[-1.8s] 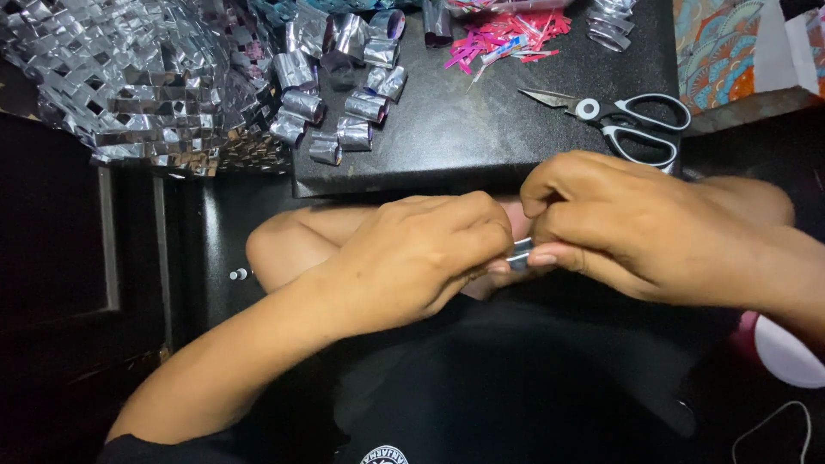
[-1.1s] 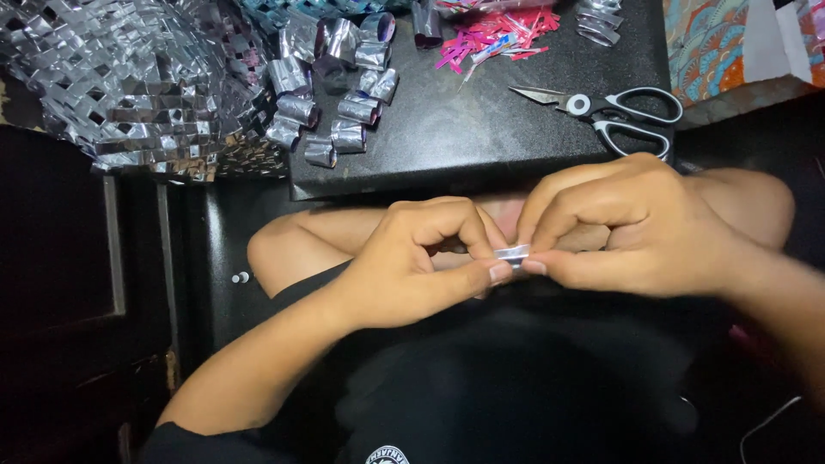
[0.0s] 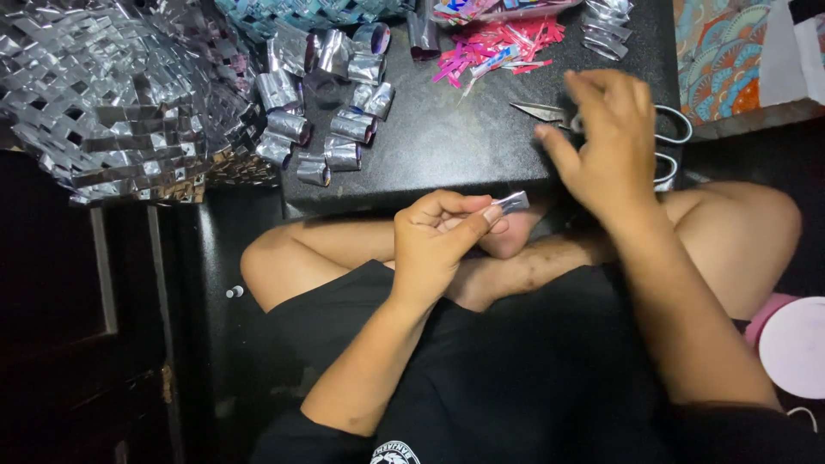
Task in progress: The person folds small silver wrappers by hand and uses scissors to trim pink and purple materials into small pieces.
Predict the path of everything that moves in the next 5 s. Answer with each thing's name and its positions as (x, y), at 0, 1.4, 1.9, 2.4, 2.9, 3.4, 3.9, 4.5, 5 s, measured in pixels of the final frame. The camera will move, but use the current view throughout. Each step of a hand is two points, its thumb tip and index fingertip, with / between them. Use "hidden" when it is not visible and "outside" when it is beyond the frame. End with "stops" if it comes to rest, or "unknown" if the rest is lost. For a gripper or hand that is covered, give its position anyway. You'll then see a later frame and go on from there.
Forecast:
small folded silver wrapper: (509, 205) (499, 198) (499, 196) (498, 192) (509, 180) (514, 191) (487, 183) (493, 195) (489, 208)
scissors with black and white handles: (580, 124) (541, 227) (566, 207) (555, 222) (545, 239) (555, 251) (582, 202) (606, 137) (606, 137)
left hand: (487, 221)/(482, 209) (495, 211)/(454, 240) (486, 207)/(450, 205) (490, 195)/(486, 193) (493, 197)/(488, 181) (505, 196)/(500, 209) (472, 194)/(479, 219) (474, 205)/(485, 234) (462, 202)/(483, 239)
right hand: (543, 131)/(565, 79) (532, 205)/(510, 172) (517, 210)/(516, 177) (512, 205)/(520, 207) (523, 203)/(496, 162) (518, 197)/(491, 209) (574, 154)/(547, 120) (520, 187)/(515, 146) (490, 220)/(493, 192)

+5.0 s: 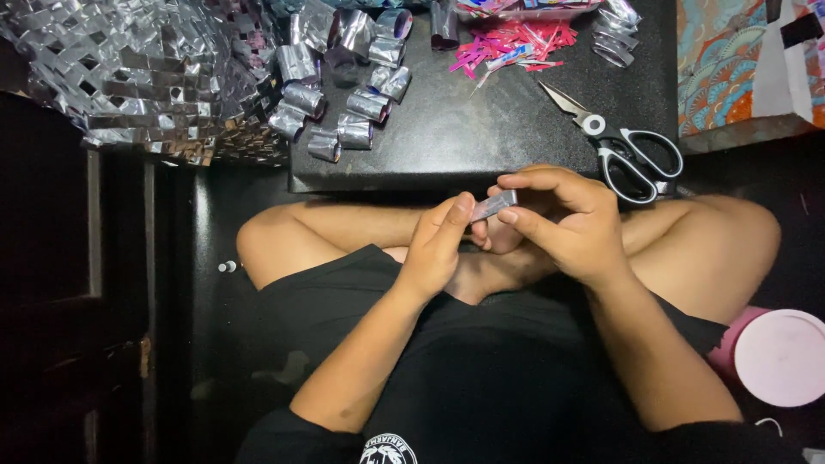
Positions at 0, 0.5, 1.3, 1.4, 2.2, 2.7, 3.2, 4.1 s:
small folded silver wrapper: (494, 205) (501, 201) (496, 207) (495, 208) (490, 232) (497, 229) (510, 222) (478, 219)
left hand: (467, 197)/(484, 236) (488, 202)/(490, 194) (497, 223)/(476, 199) (496, 223)/(477, 199) (491, 246)/(476, 235) (501, 259)/(488, 243) (517, 245)/(505, 248) (477, 209)/(474, 201)
right hand: (494, 216)/(500, 189) (500, 212)/(506, 181) (502, 219)/(509, 197) (504, 216)/(509, 196) (500, 241)/(504, 226) (511, 217)/(497, 210) (511, 198)/(516, 200) (468, 244)/(480, 229)

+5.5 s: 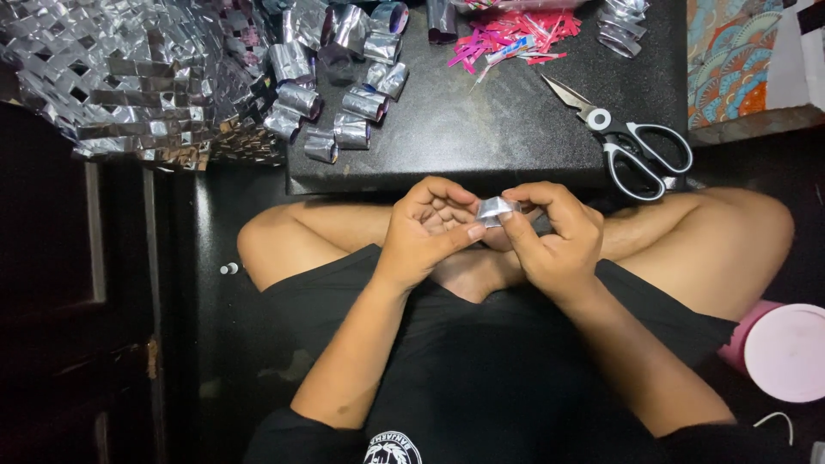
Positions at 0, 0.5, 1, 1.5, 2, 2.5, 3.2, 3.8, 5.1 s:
small folded silver wrapper: (495, 211) (489, 217) (489, 216) (482, 222) (483, 227) (477, 220) (480, 223) (485, 219) (485, 239)
left hand: (482, 232)/(467, 198) (482, 234)/(461, 206) (474, 231)/(461, 206) (470, 234)/(443, 230) (468, 238)/(444, 239) (460, 223)/(441, 240) (473, 240)/(437, 248) (488, 243)/(456, 253) (481, 254)/(450, 248)
right hand: (504, 205)/(508, 197) (495, 212)/(502, 204) (496, 210)/(499, 202) (501, 213)/(498, 209) (503, 212)/(500, 212) (498, 200)/(496, 205) (498, 196)/(497, 199) (497, 199)/(491, 183) (494, 254)/(504, 240)

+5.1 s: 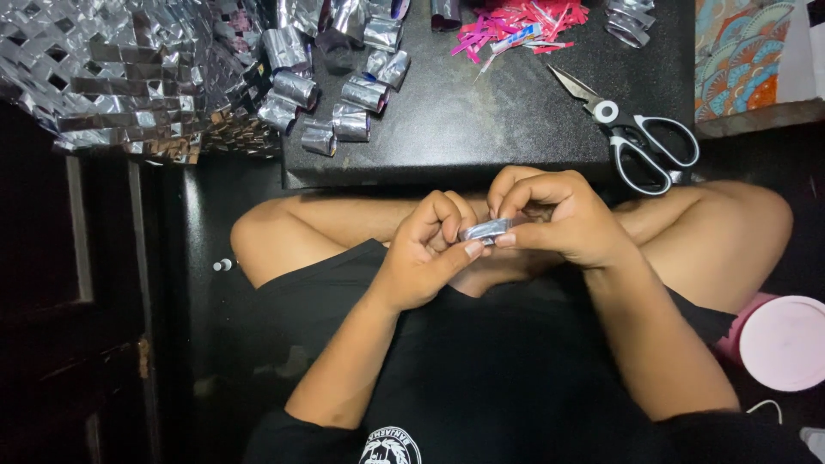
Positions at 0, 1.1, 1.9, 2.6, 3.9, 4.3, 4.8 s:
small folded silver wrapper: (486, 232) (488, 242) (493, 221) (504, 242) (500, 234) (516, 213) (503, 195)
left hand: (482, 247)/(450, 241) (488, 270)/(444, 290) (501, 240)/(463, 266) (515, 262)/(475, 255) (480, 225)/(472, 240) (504, 256)/(501, 216) (488, 214)/(480, 200)
right hand: (495, 246)/(505, 232) (496, 219)/(498, 215) (495, 202)/(484, 190) (511, 224)/(504, 207) (502, 233)/(519, 235) (539, 191)/(540, 195) (513, 214)/(508, 179)

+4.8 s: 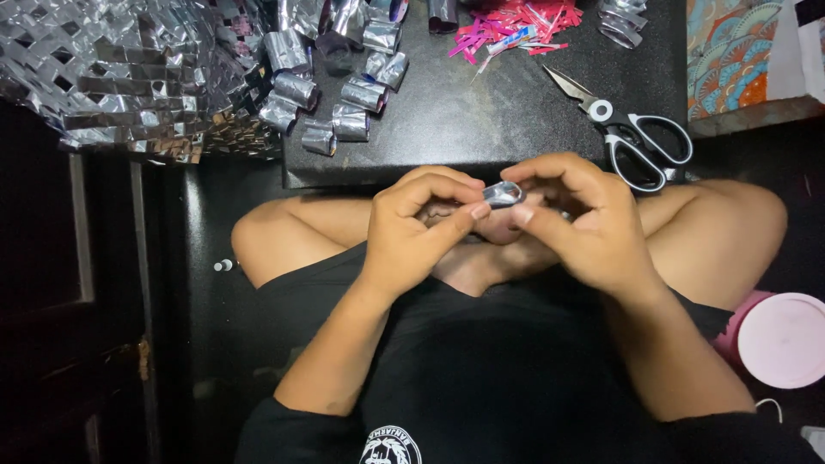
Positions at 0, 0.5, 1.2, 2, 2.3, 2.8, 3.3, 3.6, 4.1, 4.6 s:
small folded silver wrapper: (501, 195) (491, 214) (484, 208) (498, 208) (496, 210) (488, 209) (494, 209) (495, 215) stops
left hand: (486, 214)/(479, 200) (484, 222)/(477, 218) (472, 218)/(469, 203) (486, 221)/(482, 209) (483, 218)/(480, 190) (479, 217)/(475, 198) (488, 227)/(479, 203) (481, 220)/(480, 216) (477, 222)/(480, 225) (479, 228)/(476, 226)
right hand: (512, 213)/(507, 179) (502, 216)/(504, 219) (505, 205)/(505, 205) (507, 212)/(508, 198) (497, 224)/(500, 208) (509, 215)/(510, 208) (513, 215)/(516, 213) (512, 218)/(513, 220) stops

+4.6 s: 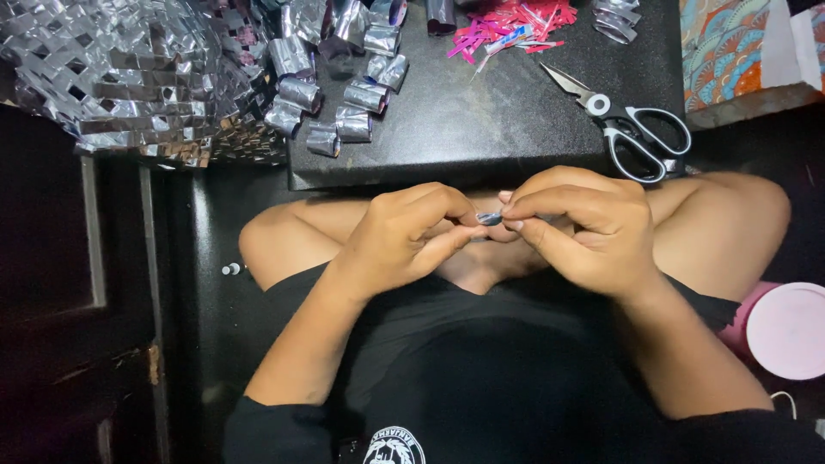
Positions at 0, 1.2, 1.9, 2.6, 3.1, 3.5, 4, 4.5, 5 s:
small folded silver wrapper: (490, 218) (490, 219) (469, 175) (484, 175) (490, 192) (484, 202) (508, 281) (508, 286) (495, 290)
scissors with black and white handles: (617, 119) (617, 119) (617, 119) (571, 160) (554, 201) (542, 214) (590, 258) (576, 296) (561, 303)
left hand: (475, 226)/(472, 224) (474, 234)/(467, 227) (476, 204)/(462, 149) (471, 194)/(473, 167) (480, 201)/(481, 190) (484, 216)/(481, 196) (497, 305)/(496, 287) (496, 303)/(488, 297) (482, 300)/(487, 289)
right hand: (512, 215)/(509, 218) (515, 214)/(513, 219) (562, 109)/(600, 60) (523, 171)/(558, 86) (506, 206)/(505, 192) (511, 206)/(509, 201) (543, 300)/(542, 289) (566, 331)/(543, 318) (545, 345)/(531, 324)

